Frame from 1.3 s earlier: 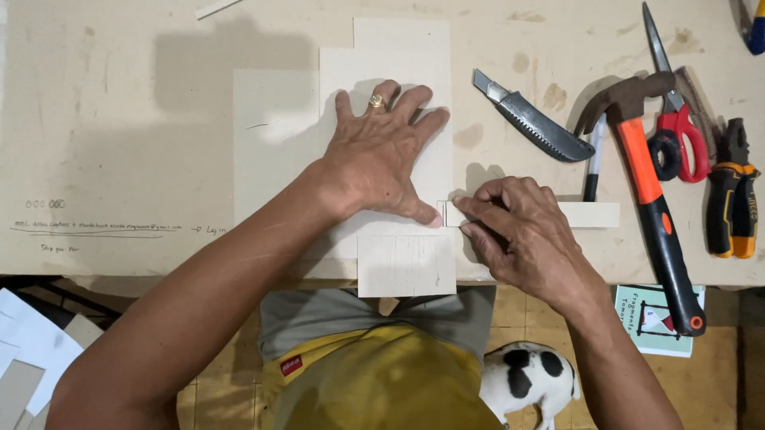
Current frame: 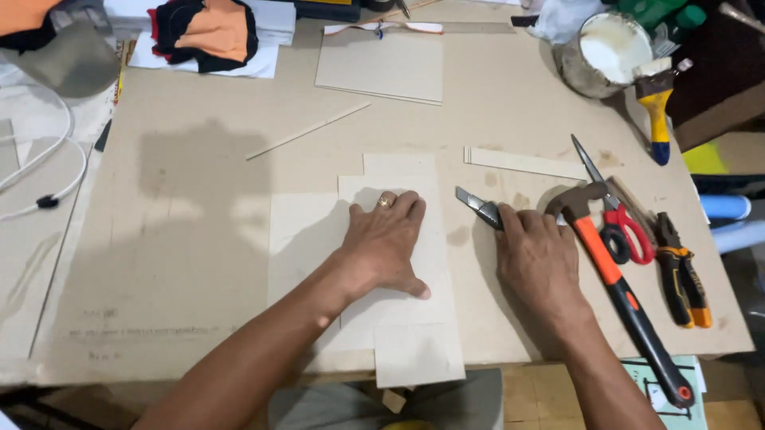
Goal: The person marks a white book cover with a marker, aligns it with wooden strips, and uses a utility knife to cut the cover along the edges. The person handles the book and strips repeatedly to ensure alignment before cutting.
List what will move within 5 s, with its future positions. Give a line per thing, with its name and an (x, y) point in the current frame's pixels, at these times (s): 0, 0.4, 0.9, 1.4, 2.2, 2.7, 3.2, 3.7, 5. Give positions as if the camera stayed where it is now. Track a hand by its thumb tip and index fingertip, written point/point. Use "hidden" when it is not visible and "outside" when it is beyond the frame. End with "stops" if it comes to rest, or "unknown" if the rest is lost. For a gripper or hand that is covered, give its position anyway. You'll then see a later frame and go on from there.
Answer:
black utility knife: (493, 214) (479, 243) (457, 213) (435, 203) (443, 293) (453, 367) (462, 245) (437, 207) (453, 364)
left hand: (421, 297)/(422, 212) (425, 299)/(420, 202) (427, 300)/(420, 203) (423, 306)/(422, 199) (421, 310)/(420, 201) (426, 312)/(419, 200) (427, 307)/(421, 198) (423, 300)/(419, 202) (427, 313)/(419, 204)
right hand: (495, 235)/(500, 209) (470, 255)/(488, 220) (451, 235)/(467, 198) (435, 224)/(446, 191) (441, 319)/(450, 277) (448, 410)/(461, 358) (461, 277)/(474, 236) (438, 221)/(442, 195) (451, 411)/(461, 354)

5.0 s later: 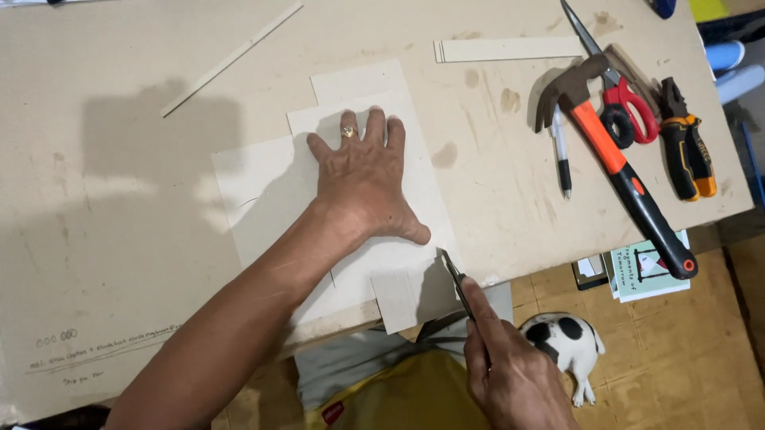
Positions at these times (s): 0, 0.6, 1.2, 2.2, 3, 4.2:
black utility knife: (461, 293) (480, 282) (417, 126) (454, 267) (470, 227) (479, 180)
left hand: (425, 249)/(393, 125) (425, 245)/(394, 123) (418, 243)/(393, 126) (427, 249)/(394, 126) (426, 256)/(397, 150) (429, 253)/(402, 177)
right hand: (467, 338)/(469, 281) (491, 313)/(492, 272) (423, 151)/(422, 114) (462, 300)/(460, 246) (454, 253)/(488, 197) (472, 203)/(489, 169)

